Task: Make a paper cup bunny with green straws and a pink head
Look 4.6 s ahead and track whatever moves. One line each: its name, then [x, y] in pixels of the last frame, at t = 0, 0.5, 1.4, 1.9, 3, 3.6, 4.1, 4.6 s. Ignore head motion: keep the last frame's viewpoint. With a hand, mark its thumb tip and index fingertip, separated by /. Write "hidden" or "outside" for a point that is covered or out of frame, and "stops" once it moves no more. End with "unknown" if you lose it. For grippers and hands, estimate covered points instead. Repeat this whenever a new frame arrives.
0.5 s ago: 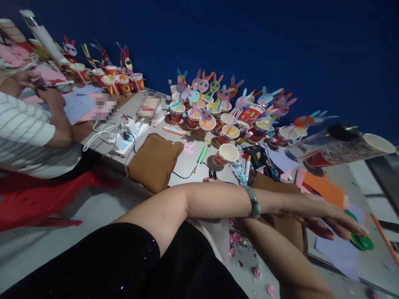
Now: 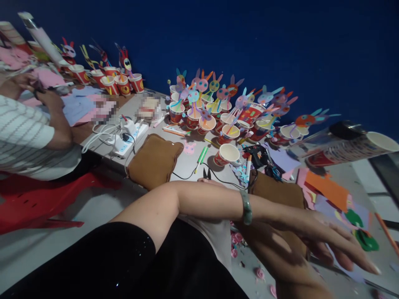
red printed paper cup: [226, 155] [226, 155] [231, 165] [233, 164] [234, 154] [237, 150] [241, 149] [221, 159]
black thread snips: [207, 174] [222, 169] [250, 159] [254, 158] [247, 156] [248, 159] [257, 154] [241, 163]

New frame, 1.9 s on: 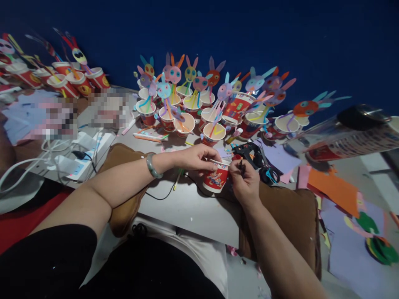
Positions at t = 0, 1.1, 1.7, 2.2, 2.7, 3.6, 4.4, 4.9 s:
red printed paper cup: [216, 177] [216, 164] [220, 157] [224, 157] [201, 171] [199, 169] [202, 173] [202, 172]
black thread snips: [241, 168] [233, 164] [234, 169] [245, 162] [226, 174] [224, 176] [226, 184] [226, 181]
left hand: [225, 174]/[219, 168] [217, 158]/[217, 156] [216, 155]/[216, 153] [219, 151]/[216, 153] [204, 163]/[208, 160] [209, 165]/[210, 165] [210, 170]/[211, 172] [209, 169]/[211, 171]
right hand: [231, 164]/[231, 172] [230, 169]/[229, 166] [223, 169]/[233, 164] [245, 160]/[247, 161] [218, 176]/[220, 170] [220, 178]/[224, 170] [220, 184]/[224, 182] [222, 181]/[223, 182]

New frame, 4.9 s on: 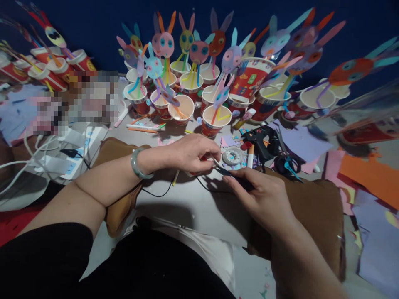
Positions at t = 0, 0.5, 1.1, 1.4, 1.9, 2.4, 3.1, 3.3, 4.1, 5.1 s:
red printed paper cup: [203, 166] [203, 164] [207, 166] [212, 166] [220, 161] [221, 174] [221, 181] [222, 180] [221, 179] [223, 154]
black thread snips: [232, 175] [234, 171] [235, 166] [236, 164] [239, 163] [249, 163] [253, 165] [254, 165] [253, 165] [241, 166]
left hand: [211, 162]/[214, 164] [212, 160]/[216, 163] [218, 158]/[219, 156] [220, 156]/[220, 154] [224, 153]/[220, 151] [225, 164]/[225, 162] [227, 172]/[221, 165] [226, 172]/[227, 165] [230, 168]/[228, 164] [224, 151]/[216, 146]
right hand: [226, 176]/[227, 176] [228, 172]/[229, 176] [231, 169]/[233, 170] [233, 167]/[235, 169] [234, 165]/[237, 165] [236, 164]/[239, 155] [236, 166]/[240, 169] [237, 166]/[241, 169] [235, 165]/[239, 166] [232, 166]/[238, 164]

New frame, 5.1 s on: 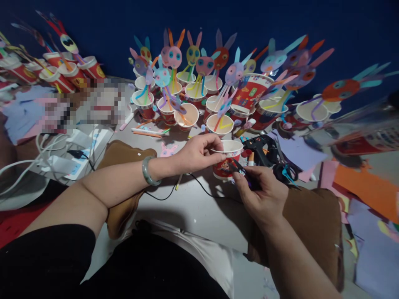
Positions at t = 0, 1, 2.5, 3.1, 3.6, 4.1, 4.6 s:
left hand: [228, 158]/[220, 153] [225, 162]/[222, 161] stops

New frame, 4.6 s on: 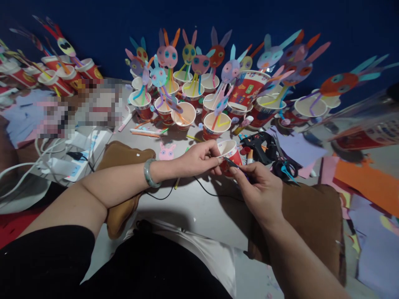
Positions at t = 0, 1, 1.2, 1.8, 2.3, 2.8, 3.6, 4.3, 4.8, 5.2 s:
red printed paper cup: [229, 158] [226, 158] [227, 157] [227, 152] [228, 155] [228, 158] [227, 163] [225, 170] [218, 176] [215, 177]
left hand: [226, 161]/[218, 158] [228, 158]/[221, 156] [228, 159]/[219, 157] [229, 160]/[218, 159] [235, 159]/[220, 159] [232, 158]/[219, 159] [231, 158]/[219, 158] [231, 160]/[220, 159] [227, 159]/[217, 158] [222, 159]/[216, 158]
right hand: [231, 168]/[236, 175] [231, 166]/[240, 167] [232, 167]/[240, 167] [232, 167]/[241, 169] [233, 167]/[240, 169] [234, 166]/[241, 169] [233, 166]/[243, 167] [234, 168]/[242, 170] [234, 170]/[240, 172] [234, 171]/[240, 174]

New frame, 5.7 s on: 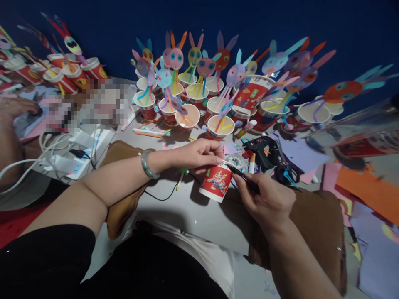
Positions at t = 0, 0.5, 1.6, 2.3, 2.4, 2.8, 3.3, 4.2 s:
red printed paper cup: [216, 181] [216, 178] [214, 180] [213, 181] [214, 181] [216, 182] [224, 171] [230, 167]
left hand: [226, 163]/[220, 161] [223, 162]/[219, 158] [223, 165]/[220, 161] [224, 165]/[220, 161] [224, 166]/[221, 161] [226, 164]/[223, 162] [227, 155]/[221, 156] [229, 164]/[223, 163]

